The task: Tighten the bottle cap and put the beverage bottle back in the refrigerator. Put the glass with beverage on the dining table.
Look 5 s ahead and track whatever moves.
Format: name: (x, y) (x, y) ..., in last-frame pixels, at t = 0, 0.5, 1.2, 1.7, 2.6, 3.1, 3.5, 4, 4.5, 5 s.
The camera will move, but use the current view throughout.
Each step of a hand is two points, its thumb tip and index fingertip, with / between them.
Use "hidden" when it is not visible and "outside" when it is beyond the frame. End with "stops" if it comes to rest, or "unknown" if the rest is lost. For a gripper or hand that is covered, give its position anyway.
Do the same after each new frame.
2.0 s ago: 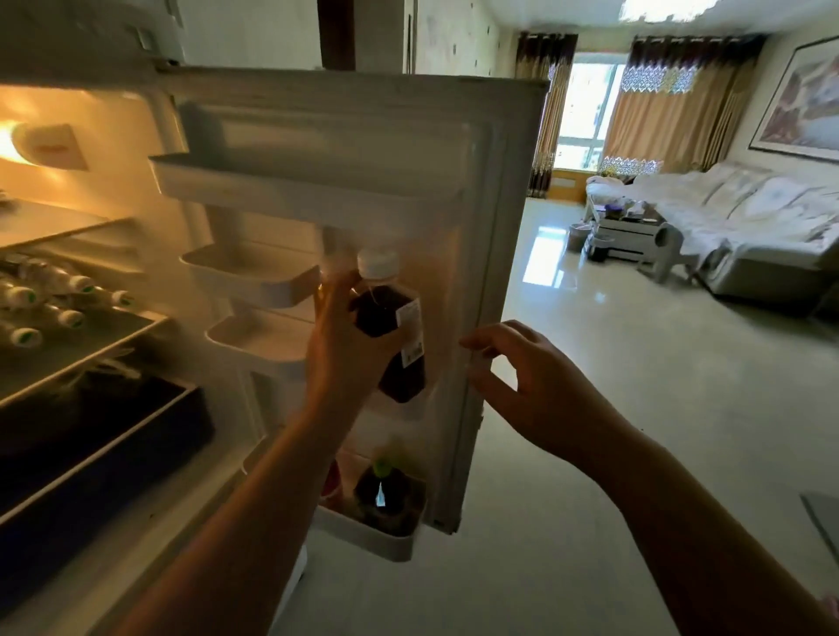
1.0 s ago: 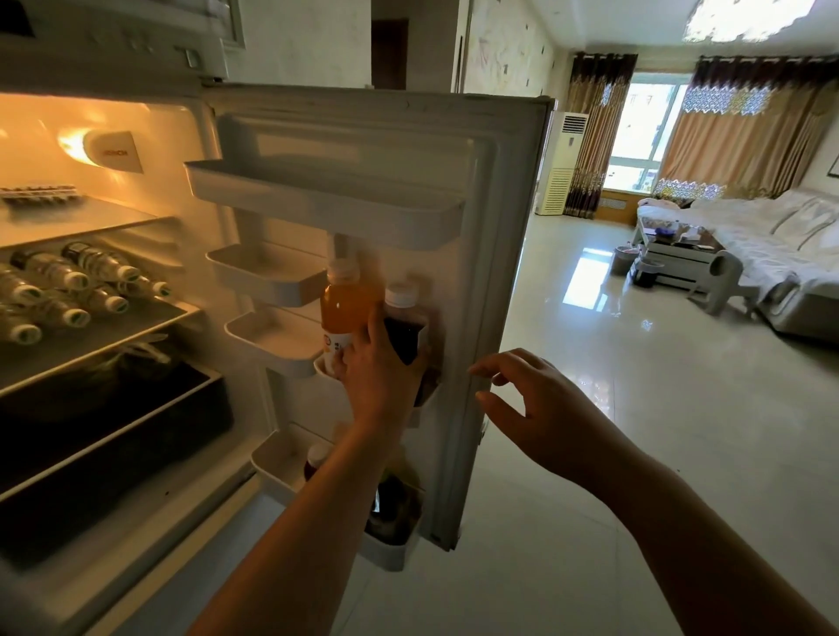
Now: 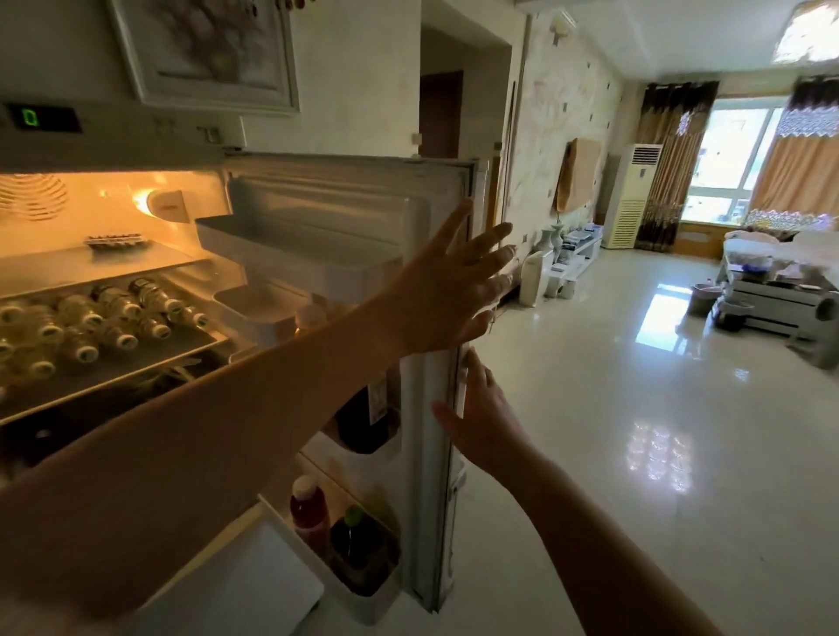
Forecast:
white refrigerator door: (367, 354) (347, 397) (178, 390) (140, 357) (232, 362) stops
left hand: (489, 314)/(493, 276) (433, 340)/(420, 294) (39, 418)/outside outside (108, 331)/(111, 300) (364, 333)/(361, 324) (426, 316)/(423, 313) (428, 301)/(425, 297) (406, 316)/(394, 311) (396, 337)/(380, 329)
right hand: (429, 399)/(459, 340) (395, 448)/(413, 370) (40, 550)/(49, 439) outside (160, 371)/(173, 349) (417, 349)/(414, 342) (462, 331)/(459, 327) (459, 300)/(456, 299) (436, 302)/(430, 301) (408, 328)/(401, 321)

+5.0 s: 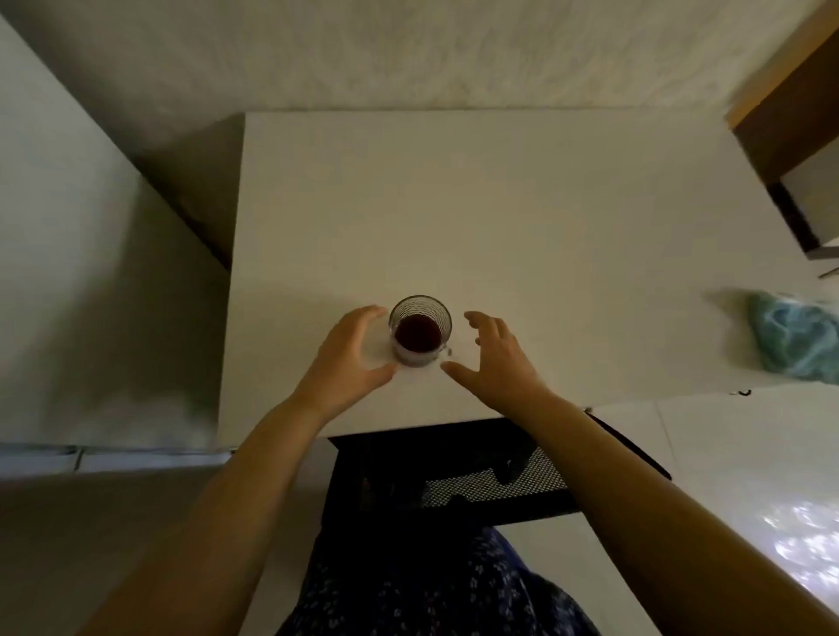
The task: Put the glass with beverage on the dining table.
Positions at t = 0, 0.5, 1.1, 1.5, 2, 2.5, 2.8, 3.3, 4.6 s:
clear glass mug with dark beverage: (419, 330) (420, 329) (418, 325) (408, 297) (188, 545) hidden hidden hidden hidden
left hand: (393, 364)/(381, 309) (425, 357)/(405, 298) (430, 348)/(407, 294) (425, 338)/(385, 269) (236, 599)/(93, 576) unknown
right hand: (443, 362)/(467, 312) (418, 357)/(440, 301) (415, 354)/(429, 296) (418, 342)/(412, 259) (229, 604)/(171, 498) unknown

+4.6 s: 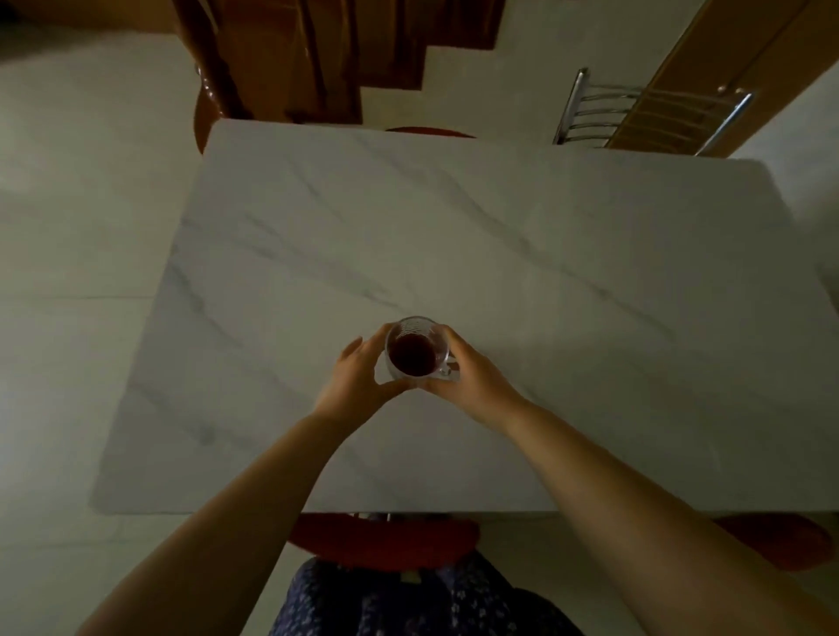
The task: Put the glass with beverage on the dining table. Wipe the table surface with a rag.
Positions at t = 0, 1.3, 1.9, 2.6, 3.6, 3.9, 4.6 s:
left hand: (423, 380)/(401, 327) (311, 402)/(296, 369) outside unknown
right hand: (407, 379)/(421, 327) (432, 369)/(423, 334) outside unknown

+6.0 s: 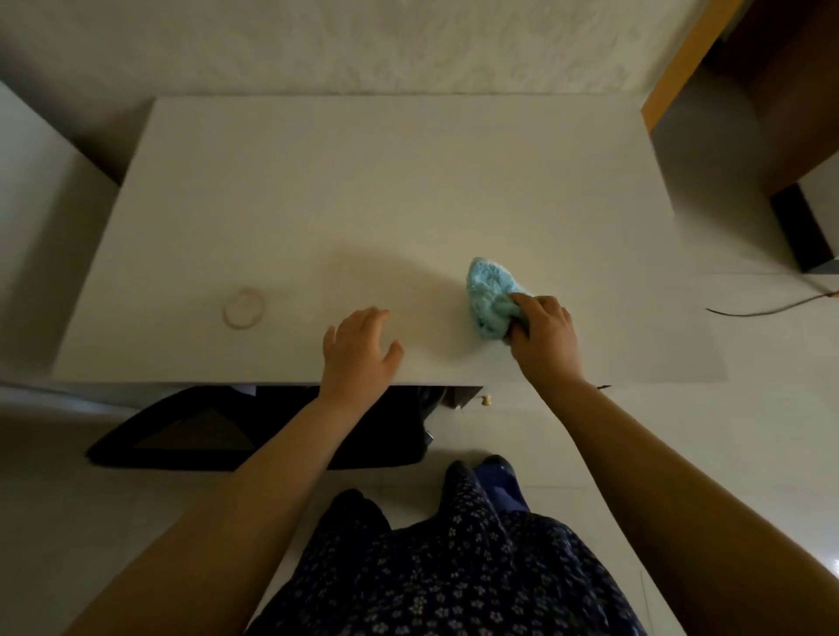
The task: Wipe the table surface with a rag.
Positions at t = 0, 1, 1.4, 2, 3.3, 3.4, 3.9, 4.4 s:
light blue rag: (496, 299) (285, 281) (269, 284) (198, 303) (183, 291) (142, 307) (206, 333) (299, 276)
left hand: (395, 339)/(384, 311) (138, 350)/(121, 318) (127, 330)/(119, 292) (142, 316)/(143, 290) (73, 343)/(88, 318) (66, 346)/(77, 323) (103, 353)/(117, 333) (127, 335)/(136, 314)
right hand: (514, 322)/(516, 295) (296, 301)/(302, 278) (252, 304)/(270, 276) (184, 329)/(189, 298) (163, 316)/(177, 286) (128, 331)/(135, 300) (196, 361)/(202, 329) (277, 296)/(299, 273)

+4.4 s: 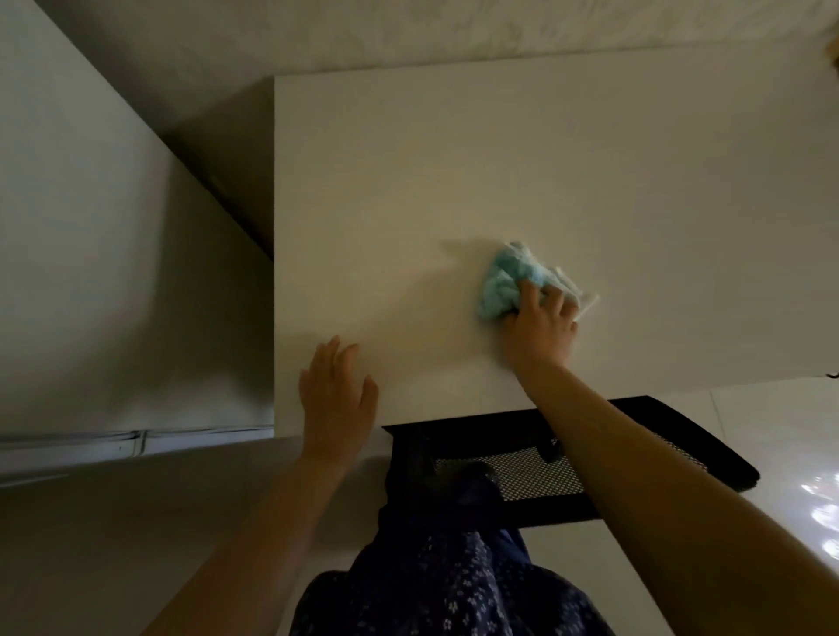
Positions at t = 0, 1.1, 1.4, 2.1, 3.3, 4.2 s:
light blue rag: (524, 283) (478, 331) (537, 332) (569, 329) outside outside
left hand: (367, 376)/(354, 347) (378, 387)/(354, 344) (374, 387)/(355, 348) (455, 377)/(426, 340) outside outside
right hand: (512, 310)/(525, 281) (479, 362)/(480, 324) (532, 363)/(538, 328) (585, 353)/(587, 320) outside outside

